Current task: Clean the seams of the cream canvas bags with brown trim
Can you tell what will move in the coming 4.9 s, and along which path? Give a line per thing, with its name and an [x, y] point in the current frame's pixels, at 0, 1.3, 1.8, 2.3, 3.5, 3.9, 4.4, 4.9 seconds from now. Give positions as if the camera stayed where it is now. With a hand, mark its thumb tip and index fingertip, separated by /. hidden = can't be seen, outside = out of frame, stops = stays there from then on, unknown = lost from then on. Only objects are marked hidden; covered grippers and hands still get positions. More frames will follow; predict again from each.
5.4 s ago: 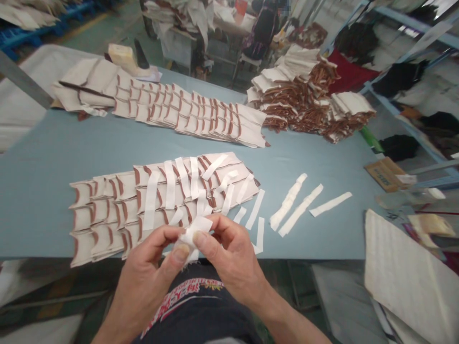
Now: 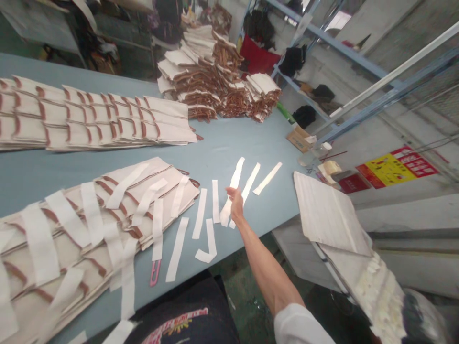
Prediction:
white fabric strip: [232, 193] hidden hidden hidden hidden hidden hidden outside

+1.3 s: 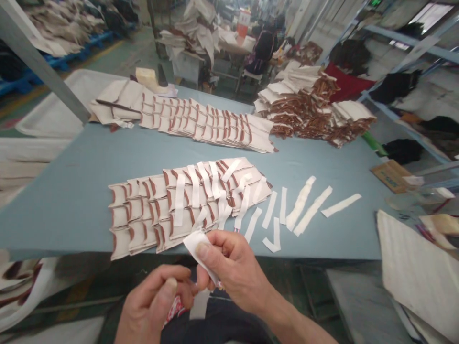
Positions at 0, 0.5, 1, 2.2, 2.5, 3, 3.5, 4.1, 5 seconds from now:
white fabric strip: [201, 256] [187, 269] [204, 285] hidden hidden hidden [154, 257] [50, 257] outside
cream canvas bag with brown trim: [120, 230] [120, 230] [120, 230] [122, 225] [118, 231] [92, 254] [58, 257] outside outside
left hand: [168, 273]/[184, 280] [181, 269]/[182, 271] [201, 281]/[204, 294] [130, 223]/[125, 224] [122, 222]/[118, 225] [64, 240]/[56, 240] unknown
right hand: [195, 243]/[196, 267] [178, 271]/[187, 293] [204, 280]/[215, 289] [110, 259]/[112, 250] [121, 246]/[127, 248] [130, 250]/[131, 239] [131, 242]/[134, 231] [44, 259]/[54, 265] outside

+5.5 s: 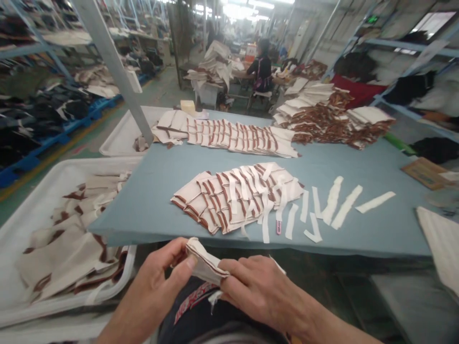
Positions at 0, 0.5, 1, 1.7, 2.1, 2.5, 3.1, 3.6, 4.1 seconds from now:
white fabric strip: [215, 298] [252, 246] [250, 254] [234, 252] [229, 243] [226, 239] [227, 237] [237, 244] [235, 242]
cream canvas bag with brown trim: [204, 263] [230, 260] [240, 273] [226, 270] [223, 263] [224, 262] [229, 260] [222, 267] [220, 251]
left hand: [195, 251]/[195, 269] [220, 260]/[225, 263] [230, 266]/[232, 277] [225, 267]/[231, 279] [229, 261]/[229, 277] [222, 258]/[227, 263] [224, 253]/[235, 260] [217, 245]/[221, 265] [217, 238]/[221, 253]
right hand: [217, 285]/[227, 293] [253, 243]/[251, 242] [250, 252]/[252, 268] [219, 267]/[231, 266] [226, 255]/[231, 264] [224, 250]/[229, 258] [220, 249]/[232, 251] [215, 247]/[226, 250] [231, 252]/[224, 242]

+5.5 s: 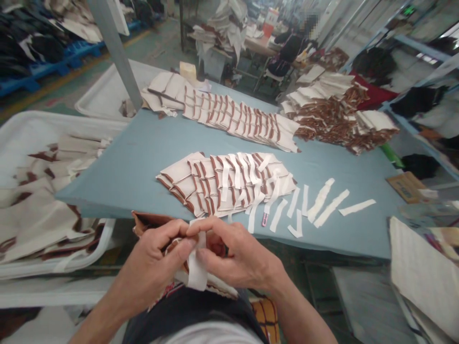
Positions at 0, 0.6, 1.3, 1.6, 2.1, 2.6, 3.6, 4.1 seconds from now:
white fabric strip: [198, 265] [201, 249] [228, 236] [233, 286] [228, 256] [198, 245] [203, 249] [202, 247]
cream canvas bag with brown trim: [185, 263] [191, 252] [187, 249] [193, 249] [194, 242] [184, 251] [187, 254] [187, 251]
left hand: [198, 240]/[190, 258] [197, 232]/[190, 253] [182, 236]/[187, 224] [187, 231]/[182, 212] [193, 232]/[183, 240] [190, 230]/[187, 245] [194, 242]/[200, 239] [193, 233]/[202, 228]
right hand: [204, 250]/[191, 233] [194, 225]/[193, 226] [239, 210]/[235, 217] [265, 266]/[259, 269] [232, 255]/[236, 265] [199, 242]/[203, 256] [194, 240]/[205, 245] [192, 235]/[201, 240]

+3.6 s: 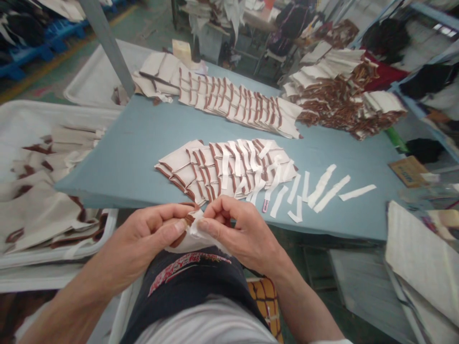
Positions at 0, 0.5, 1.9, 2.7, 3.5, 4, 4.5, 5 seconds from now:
white fabric strip: [204, 232] [203, 230] [200, 230] [200, 230] [207, 256] [195, 252] [203, 252] [209, 264]
cream canvas bag with brown trim: [188, 237] [187, 234] [179, 213] [195, 237] [213, 252] [207, 251] [208, 251] [213, 261]
left hand: [194, 225]/[201, 222] [193, 217]/[202, 213] [188, 219]/[190, 213] [185, 214]/[182, 203] [190, 215]/[180, 220] [183, 217]/[189, 215] [185, 222]/[197, 222] [186, 237]/[195, 224]
right hand: [194, 224]/[205, 228] [192, 218]/[202, 224] [184, 217]/[202, 216] [200, 205]/[198, 199] [197, 223]/[209, 211] [197, 217]/[215, 217] [198, 226]/[208, 226] [213, 237]/[216, 237]

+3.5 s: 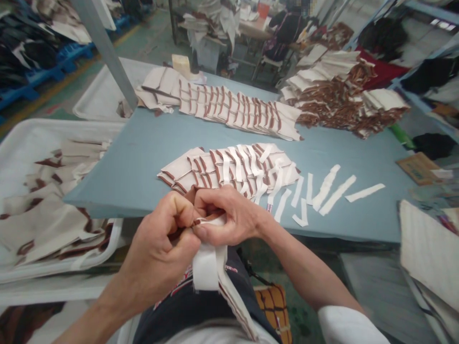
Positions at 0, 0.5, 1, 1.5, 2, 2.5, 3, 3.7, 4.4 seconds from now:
white fabric strip: [206, 267] [194, 263] [202, 263] [209, 275] [211, 306] outside outside outside [219, 278]
cream canvas bag with brown trim: [212, 263] [206, 261] [207, 262] [213, 272] [217, 290] [233, 319] [220, 319] [230, 313] [195, 300]
left hand: [189, 226]/[179, 231] [183, 227]/[189, 225] [184, 232]/[196, 232] [187, 247]/[195, 234] [193, 265]/[186, 285] [207, 289]/[183, 328] [215, 336]/outside [206, 286]/[188, 317] [177, 268]/[171, 280]
right hand: [196, 233]/[208, 220] [196, 227]/[214, 227] [197, 237]/[206, 236] [212, 247]/[215, 248] [223, 264]/[220, 269] [221, 306]/[226, 300] outside [195, 339]/[229, 295] [218, 212]/[222, 221]

